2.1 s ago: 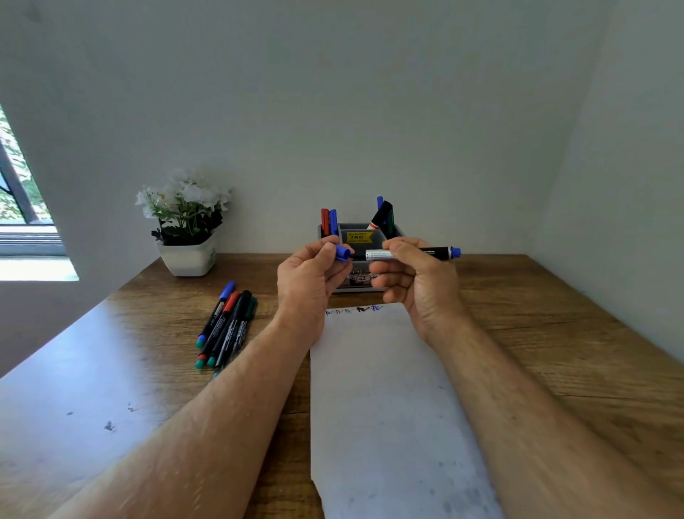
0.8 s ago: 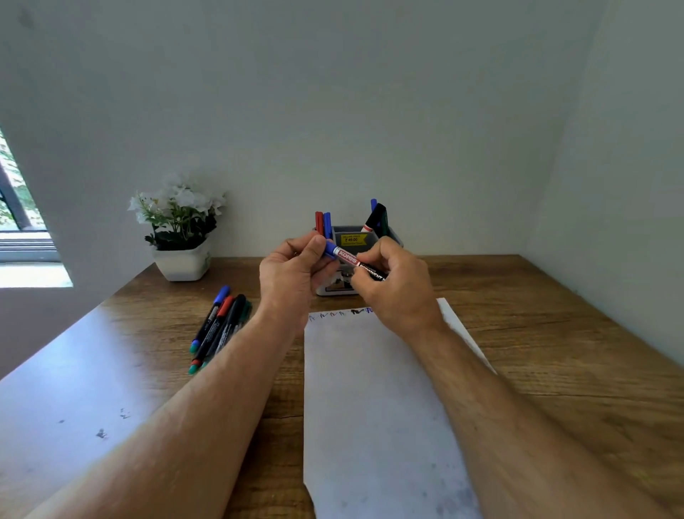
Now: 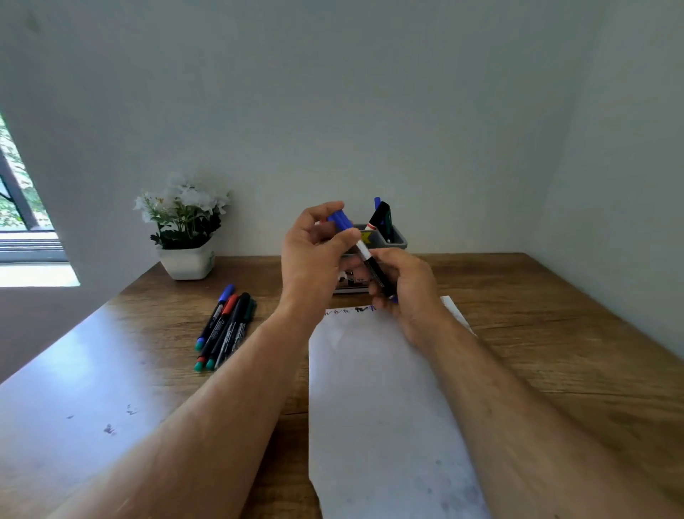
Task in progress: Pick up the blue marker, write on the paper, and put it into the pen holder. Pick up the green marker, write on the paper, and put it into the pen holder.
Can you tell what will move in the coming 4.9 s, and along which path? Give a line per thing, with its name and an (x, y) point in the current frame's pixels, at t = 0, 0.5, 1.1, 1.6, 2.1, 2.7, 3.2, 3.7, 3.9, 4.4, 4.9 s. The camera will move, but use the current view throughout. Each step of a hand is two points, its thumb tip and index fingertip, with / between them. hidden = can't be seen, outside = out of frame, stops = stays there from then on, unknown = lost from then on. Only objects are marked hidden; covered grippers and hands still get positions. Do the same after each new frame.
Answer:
blue marker with white and black barrel: (366, 255) (348, 187) (343, 220) (347, 214) stops
green marker: (242, 330) hidden hidden hidden hidden hidden hidden hidden hidden hidden (334, 281)
blue marker with black barrel: (215, 317) (215, 317) (215, 317) (215, 317) (215, 317) (213, 320) (249, 313) hidden hidden hidden hidden
left hand: (354, 233)/(341, 208) (348, 167)/(337, 139) (346, 201)/(346, 181) (320, 212)/(319, 172) (306, 257)/(314, 250) (293, 301)/(277, 289) (299, 311)/(298, 304) (287, 286)/(278, 277) (291, 286)/(284, 278) (294, 278)/(289, 279) (334, 233)/(331, 241)
right hand: (374, 250)/(359, 258) (396, 272)/(387, 273) (390, 270)/(385, 276) (388, 265)/(381, 271) (384, 265)/(372, 275) (384, 264)/(373, 279) (383, 263)/(371, 280) (385, 264)/(372, 276) (386, 263)/(373, 275) (386, 262)/(375, 277) (335, 261)/(337, 271)

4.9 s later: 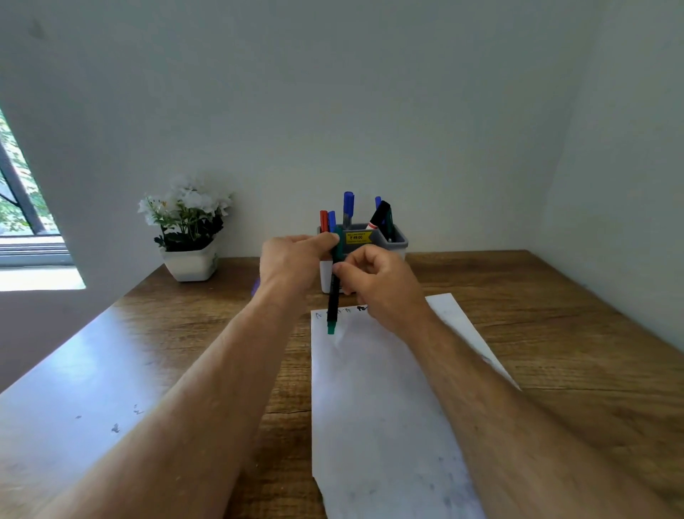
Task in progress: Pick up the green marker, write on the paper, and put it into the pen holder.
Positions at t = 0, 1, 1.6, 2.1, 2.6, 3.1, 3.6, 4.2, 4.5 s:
green marker: (336, 280) (366, 237) (406, 231) (416, 262) (424, 275) (421, 275) (420, 276) (427, 269) (433, 256)
left hand: (335, 233)/(332, 241) (322, 215)/(323, 217) (313, 235)/(326, 227) (345, 272)/(358, 263) (348, 272)/(359, 261) (350, 271)/(362, 264) (350, 273)/(361, 266) (354, 272)/(364, 265) (352, 265)/(359, 254)
right hand: (336, 260)/(339, 271) (359, 232)/(374, 248) (407, 237)/(400, 221) (395, 263)/(384, 281) (392, 289)/(394, 292) (388, 287)/(397, 297) (388, 288)/(397, 297) (392, 277)/(400, 290) (391, 255)/(393, 260)

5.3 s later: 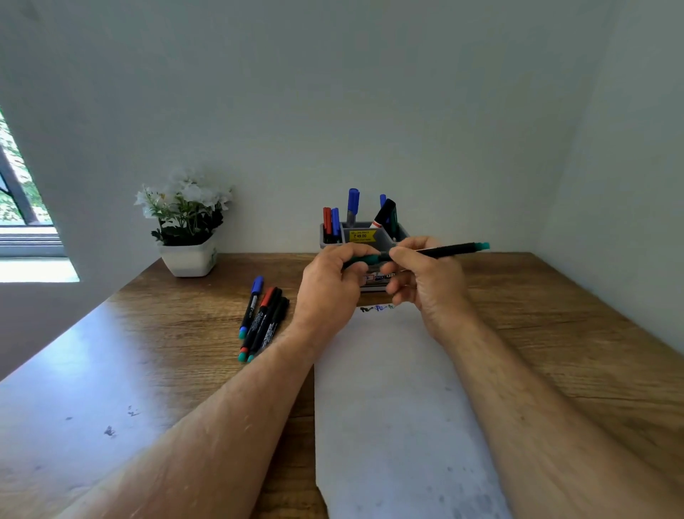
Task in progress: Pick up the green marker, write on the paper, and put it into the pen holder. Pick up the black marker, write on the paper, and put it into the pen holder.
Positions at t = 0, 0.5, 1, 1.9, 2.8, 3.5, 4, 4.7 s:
green marker: (425, 254) (386, 245) (375, 254) (319, 191) (336, 219) stops
black marker with teal end: (269, 330) (269, 330) (269, 330) (269, 330) (269, 330) (274, 364) (305, 316) (370, 266)
left hand: (357, 260)/(373, 245) (328, 238)/(326, 236) (326, 231)/(327, 229) (319, 175)/(298, 148) (317, 217)/(305, 217) (300, 306)/(285, 287) (312, 265)/(296, 267) (337, 241)/(341, 247)
right hand: (389, 246)/(392, 248) (400, 241)/(390, 241) (384, 253)/(389, 261) (380, 243)/(371, 272) (373, 246)/(365, 282) (384, 238)/(373, 279) (383, 233)/(367, 274) (351, 261)/(350, 264)

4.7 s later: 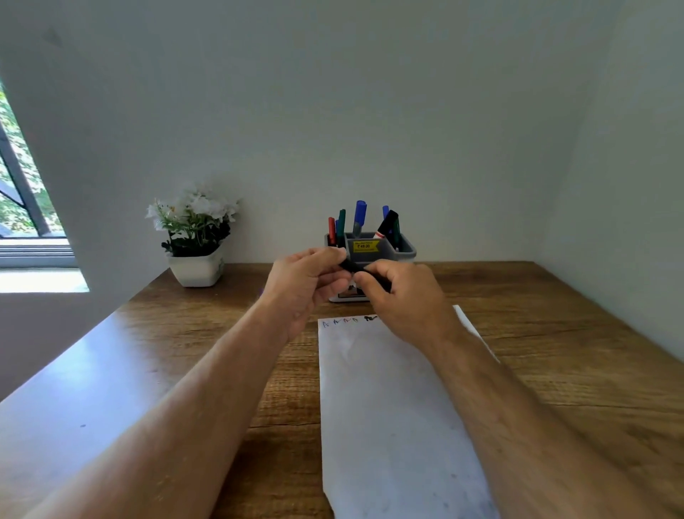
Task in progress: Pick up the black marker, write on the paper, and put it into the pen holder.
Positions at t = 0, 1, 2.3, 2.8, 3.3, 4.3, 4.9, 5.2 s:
black marker with teal end: (374, 277) (403, 239) (442, 280) (434, 281) (435, 280) (454, 255) (438, 259) (424, 262)
left hand: (342, 252)/(346, 258) (327, 245)/(342, 222) (372, 287)/(395, 277) (369, 288)/(391, 278) (368, 289)/(390, 280) (370, 285)/(384, 267) (381, 288)/(394, 268) (362, 276)/(384, 259)
right hand: (355, 272)/(354, 274) (407, 240)/(393, 231) (410, 292)/(410, 299) (408, 294)/(415, 310) (408, 294)/(417, 308) (413, 258)/(421, 267) (403, 259)/(405, 267) (391, 264)/(387, 263)

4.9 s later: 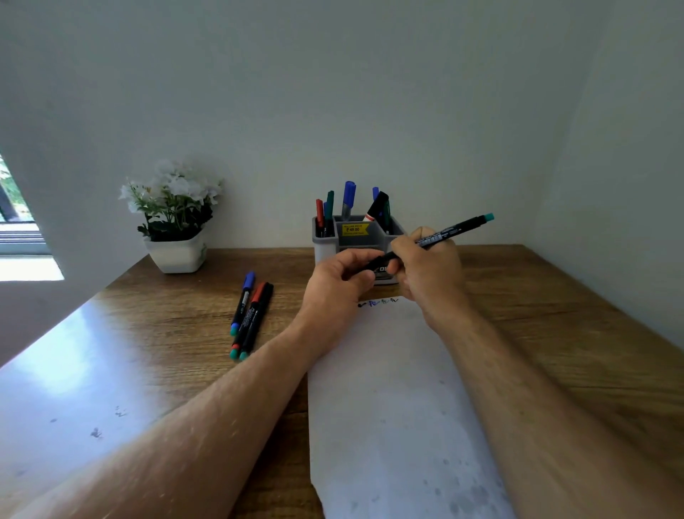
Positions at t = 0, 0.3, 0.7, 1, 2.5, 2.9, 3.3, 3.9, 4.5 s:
black marker with teal end: (430, 241) (415, 244) (398, 239) (382, 243) (387, 186) (390, 206) (387, 212) stops
left hand: (370, 272)/(384, 252) (351, 260)/(373, 242) (337, 235)/(340, 238) (331, 233)/(334, 232) (389, 162)/(375, 142) (399, 200)/(389, 179) (385, 203)/(380, 198) (341, 226)/(339, 225) (294, 270)/(297, 270)
right hand: (393, 242)/(395, 249) (380, 247)/(376, 246) (393, 231)/(393, 237) (384, 229)/(396, 251) (406, 228)/(404, 273) (406, 229)/(402, 275) (401, 231)/(399, 275) (395, 237)/(385, 272) (393, 236)/(386, 272)

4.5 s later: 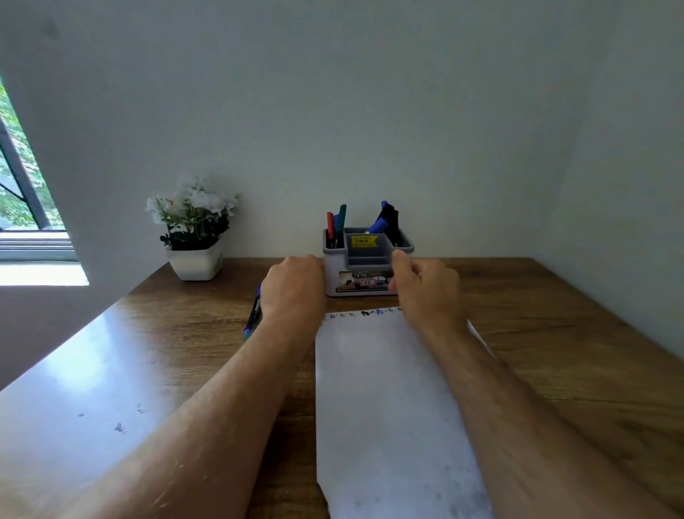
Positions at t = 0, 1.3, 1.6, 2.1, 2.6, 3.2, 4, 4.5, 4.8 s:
black marker with teal end: hidden hidden (309, 310) (342, 289) (357, 304) (373, 302) (375, 263) (385, 277) (384, 274)
left hand: (305, 280)/(308, 279) (316, 285)/(317, 284) (326, 258)/(329, 256) (333, 239)/(341, 227) (345, 261)/(355, 246) (350, 261)/(355, 243) (346, 229)/(358, 219) (365, 251)/(364, 258) (358, 250)/(360, 256)
right hand: (400, 248)/(394, 282) (399, 249)/(394, 285) (398, 247)/(387, 280) (378, 258)/(373, 259) (396, 284)/(430, 239) (413, 256)/(426, 233) (370, 250)/(363, 272) (368, 274)/(371, 281) (363, 270)/(369, 283)

